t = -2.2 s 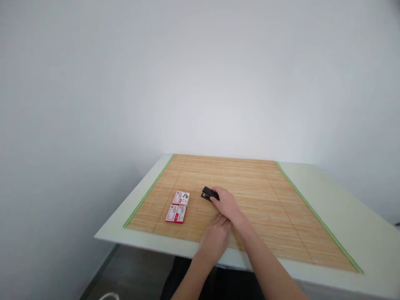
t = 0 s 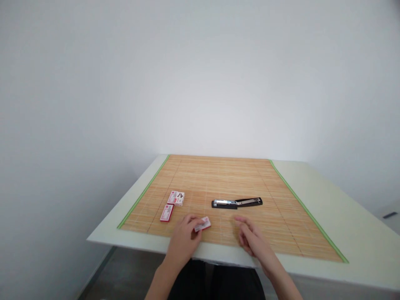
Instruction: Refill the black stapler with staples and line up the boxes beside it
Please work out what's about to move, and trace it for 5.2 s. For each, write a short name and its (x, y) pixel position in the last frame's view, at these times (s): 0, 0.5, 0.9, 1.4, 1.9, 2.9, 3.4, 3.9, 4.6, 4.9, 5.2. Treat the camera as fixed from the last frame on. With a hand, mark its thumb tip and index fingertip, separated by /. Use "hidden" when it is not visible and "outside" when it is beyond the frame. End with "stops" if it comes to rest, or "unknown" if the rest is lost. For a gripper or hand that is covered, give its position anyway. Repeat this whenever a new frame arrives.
black stapler: (236, 203) (236, 203) (236, 203) (236, 203) (236, 203) (236, 203) (236, 203) (236, 208) (240, 215) stops
red and white staple box: (202, 224) (230, 227) (230, 227) (230, 225) (219, 225) (229, 227) stops
left hand: (199, 231)/(205, 223) (227, 234)/(229, 214) (222, 234)/(222, 222) (219, 233)/(218, 222) (219, 233)/(218, 222) (220, 230)/(221, 221) (220, 222)/(220, 215) (222, 215)/(219, 208) (223, 222)/(221, 214) stops
right hand: (239, 222)/(236, 220) (242, 225)/(237, 233) (240, 230)/(239, 218) (234, 228)/(231, 220) (224, 221)/(224, 223) (240, 235)/(237, 222) (236, 230)/(232, 220) (230, 224)/(228, 223) (226, 215)/(225, 216) (232, 214)/(231, 214) (231, 216)/(229, 220)

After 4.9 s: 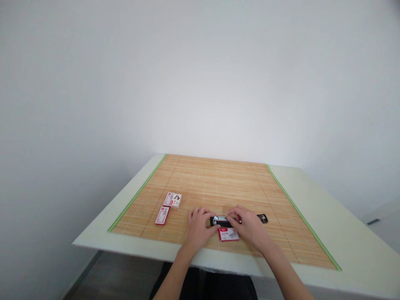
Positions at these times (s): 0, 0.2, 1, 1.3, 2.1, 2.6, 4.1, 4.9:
black stapler: (238, 220) (238, 220) (237, 221) (220, 217) (240, 217) (241, 218) (233, 224) (233, 224)
red and white staple box: (229, 234) (229, 234) (229, 234) (229, 234) (231, 235) (216, 229) (228, 240) (228, 240)
red and white staple box: (169, 199) (169, 199) (169, 199) (169, 199) (169, 199) (169, 199) (170, 197) (227, 230)
left hand: (220, 227)/(218, 218) (220, 227)/(218, 218) (219, 226)/(218, 217) (218, 226)/(218, 219) (218, 226)/(222, 216) (219, 242)/(220, 218) (175, 202)/(173, 191) (227, 244)/(230, 221)

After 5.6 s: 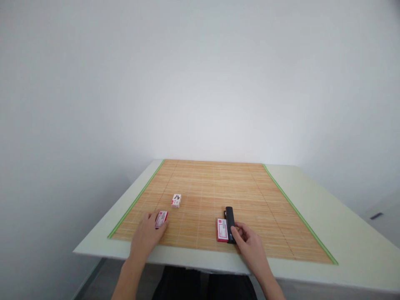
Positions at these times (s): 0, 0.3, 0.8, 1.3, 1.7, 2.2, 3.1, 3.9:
black stapler: (230, 224) (231, 224) (230, 224) (230, 224) (230, 224) (230, 225) (230, 224) (273, 222)
red and white staple box: (161, 219) (199, 218) (219, 226) (223, 227) (222, 227) (222, 227) (222, 228) (267, 227)
small white box with black picture: (176, 200) (176, 200) (176, 200) (176, 200) (179, 200) (210, 206) (220, 211) (259, 212)
left hand: (165, 219)/(161, 211) (201, 220)/(199, 209) (225, 235)/(221, 215) (231, 245)/(225, 219) (180, 197)/(180, 196) (207, 202)/(209, 203) (215, 214)/(218, 213) unknown
right hand: (233, 228)/(232, 227) (233, 228)/(232, 227) (233, 228)/(232, 227) (233, 229)/(231, 226) (238, 226)/(234, 223) (236, 240)/(242, 220) (227, 243)/(232, 223) (275, 243)/(273, 222)

